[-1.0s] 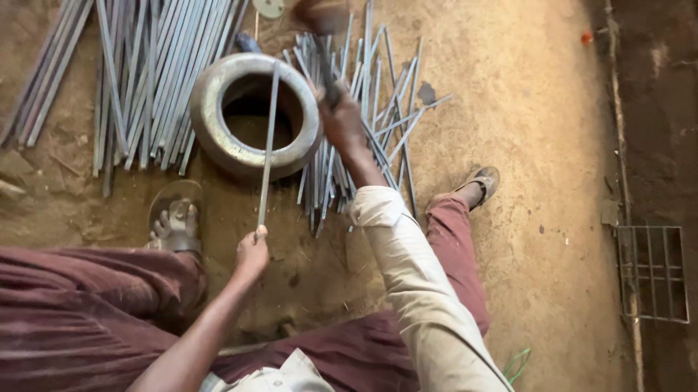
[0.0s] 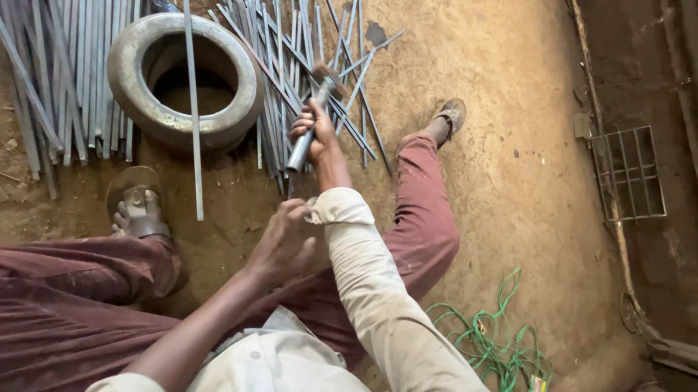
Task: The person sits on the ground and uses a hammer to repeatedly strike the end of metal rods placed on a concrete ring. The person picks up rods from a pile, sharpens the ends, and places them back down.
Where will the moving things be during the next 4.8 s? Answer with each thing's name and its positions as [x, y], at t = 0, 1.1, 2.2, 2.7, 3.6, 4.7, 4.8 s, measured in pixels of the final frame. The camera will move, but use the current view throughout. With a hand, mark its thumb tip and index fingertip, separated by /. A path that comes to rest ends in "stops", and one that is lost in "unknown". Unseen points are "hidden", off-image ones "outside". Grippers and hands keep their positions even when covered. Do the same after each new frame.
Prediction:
metal-handled hammer: [313, 115] [316, 133] [333, 88] [336, 91] [309, 130] [293, 170] [293, 170]
long gray metal rod: [193, 109] [193, 109] [193, 109] [193, 109] [193, 109] [199, 94] [199, 97]
left hand: [304, 240]/[302, 208] [347, 227]/[372, 205] [399, 223]/[399, 211] [353, 233]/[360, 215] [389, 280]/[369, 268] [198, 142]/[226, 140] [196, 143]/[223, 142]
right hand: [313, 98]/[310, 109] [318, 103]/[319, 119] [339, 60]/[345, 73] [327, 81]/[333, 83] [301, 116]/[306, 128] [283, 165]/[286, 170] [283, 164]/[287, 170]

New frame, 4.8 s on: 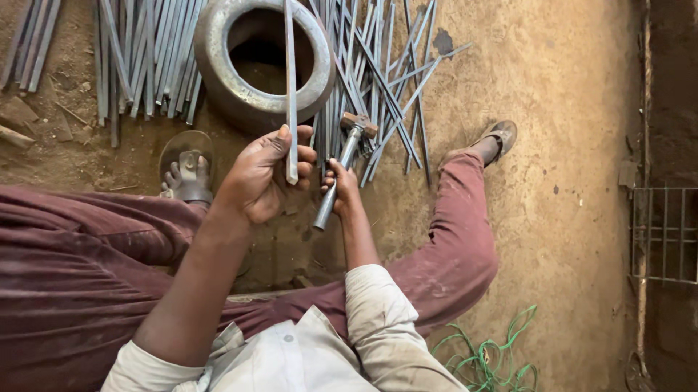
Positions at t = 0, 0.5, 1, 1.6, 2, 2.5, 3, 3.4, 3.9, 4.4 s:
metal-handled hammer: [341, 167] [346, 153] outside [351, 106] [347, 117] [370, 176] [393, 212] [379, 212] [367, 220] [362, 217]
long gray metal rod: [290, 83] [285, 94] [289, 86] [290, 81] [287, 85] [291, 62] [292, 75] [251, 57] [274, 96] [284, 86]
left hand: [281, 128]/[304, 133] [281, 181]/[284, 190] [283, 174]/[282, 187] [278, 158]/[297, 170] [282, 143]/[285, 149] [307, 127]/[289, 137] outside [153, 37]/[148, 42] [271, 182]/[266, 177] [291, 155]/[293, 160]
right hand: [333, 159]/[335, 165] [334, 149]/[337, 151] [358, 15]/outside [341, 123]/[348, 116] [337, 134]/[345, 129] [358, 180]/[359, 177] [381, 209]/[382, 206] [371, 208]/[370, 204] [358, 218]/[359, 215] [350, 218]/[352, 214]

